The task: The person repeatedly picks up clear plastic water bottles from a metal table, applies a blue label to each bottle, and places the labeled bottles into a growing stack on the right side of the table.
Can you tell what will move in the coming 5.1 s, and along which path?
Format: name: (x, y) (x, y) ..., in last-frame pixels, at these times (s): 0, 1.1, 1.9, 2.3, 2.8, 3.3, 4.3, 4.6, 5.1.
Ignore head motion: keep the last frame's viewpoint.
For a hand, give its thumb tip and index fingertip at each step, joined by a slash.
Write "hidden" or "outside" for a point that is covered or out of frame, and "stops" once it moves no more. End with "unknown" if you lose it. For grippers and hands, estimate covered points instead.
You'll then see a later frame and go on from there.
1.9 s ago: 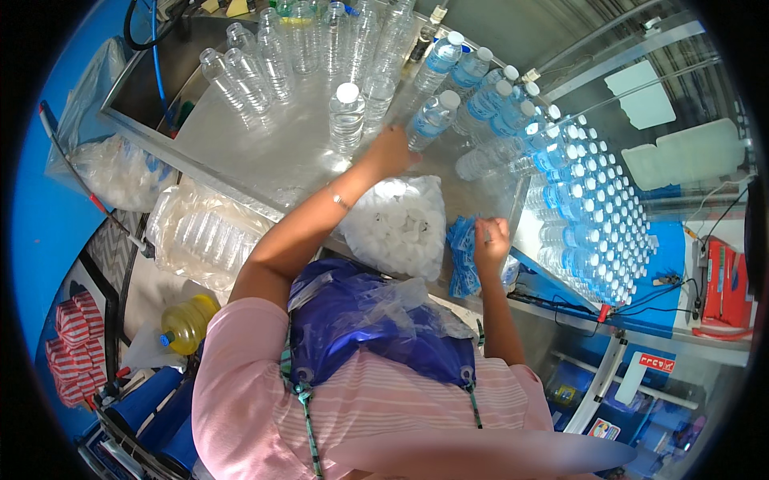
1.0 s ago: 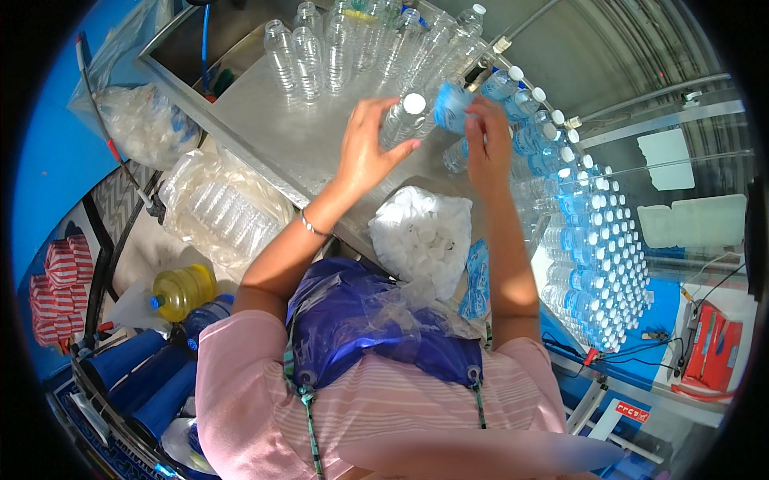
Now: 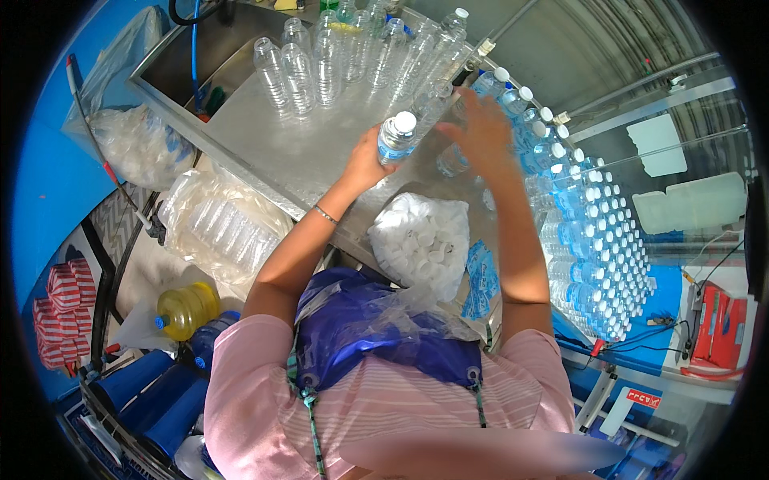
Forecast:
clear water bottle with white cap: (395, 140) (476, 106) (485, 103) stops
water bottle with blue label: (457, 158) (499, 120) stops
blue label sleeve: (393, 149) (471, 109) (479, 106) stops
left hand: (395, 166)/(385, 125) (459, 134)/(445, 105) (420, 131)/(408, 97) stops
right hand: (443, 128)/(461, 107) (499, 116)/(513, 100) (454, 185)/(456, 184) (510, 79)/(511, 79) (507, 87)/(506, 86) (507, 84)/(506, 85) (507, 83)/(506, 84) (510, 81)/(509, 81) (444, 182)/(444, 176)

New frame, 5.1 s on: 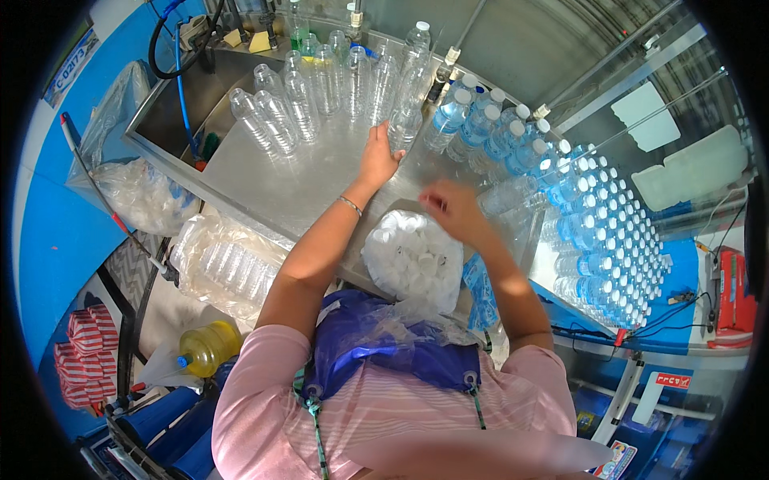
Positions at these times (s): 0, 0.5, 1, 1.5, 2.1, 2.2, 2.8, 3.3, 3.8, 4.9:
clear plastic bottle: (404, 126) (403, 126) (403, 138) (397, 185) (396, 184) (396, 184) (396, 184) (401, 180) (329, 145) (327, 150)
white bottle cap: hidden hidden (440, 198) (397, 138) (411, 146) (423, 144) (402, 164) (411, 167) (328, 127) (321, 127)
empty clear plastic bottle: (300, 101) (300, 101) (300, 101) (300, 101) (329, 107) (346, 99) (401, 127) (403, 123) (398, 135) (398, 138)
left hand: (403, 153)/(385, 121) (410, 149)/(382, 119) (404, 168)/(383, 136) (387, 202)/(388, 165) (337, 101)/(328, 72) (360, 103)/(350, 73) (417, 118)/(403, 82) (403, 205)/(401, 161) (345, 161)/(321, 137) (343, 166)/(315, 141)
right hand: (428, 200)/(427, 194) (429, 263)/(429, 261) (440, 211)/(437, 208) (399, 134)/(390, 128) (412, 143)/(403, 132) (418, 152)/(411, 135) (411, 143)/(426, 111) (395, 120)/(418, 94) (393, 120)/(416, 98) (385, 129)/(417, 104)

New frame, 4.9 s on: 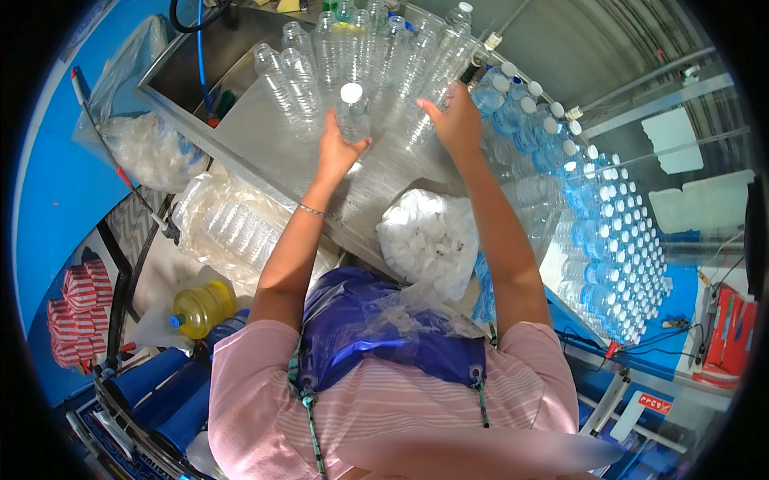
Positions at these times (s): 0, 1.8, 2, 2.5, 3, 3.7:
empty clear plastic bottle: (430, 115) (452, 117) stops
clear water bottle: (531, 192) (531, 192) (531, 192) (531, 192) (506, 176) (482, 162)
white bottle cap: hidden (518, 192) (521, 191) (528, 172) (515, 162) (497, 151)
empty clear plastic bottle: (302, 84) (302, 84) (310, 94) (284, 106) (499, 197) (523, 189)
left hand: (366, 137)/(339, 107) (435, 152)/(441, 134) (313, 77)/(313, 59) (289, 89)/(278, 69) (515, 191)/(516, 160) (472, 185)/(471, 144)
right hand: (416, 104)/(451, 84) (523, 188)/(517, 183) (528, 190)/(522, 180) (525, 181)/(529, 162) (501, 186)/(530, 158) (527, 189)/(555, 172)

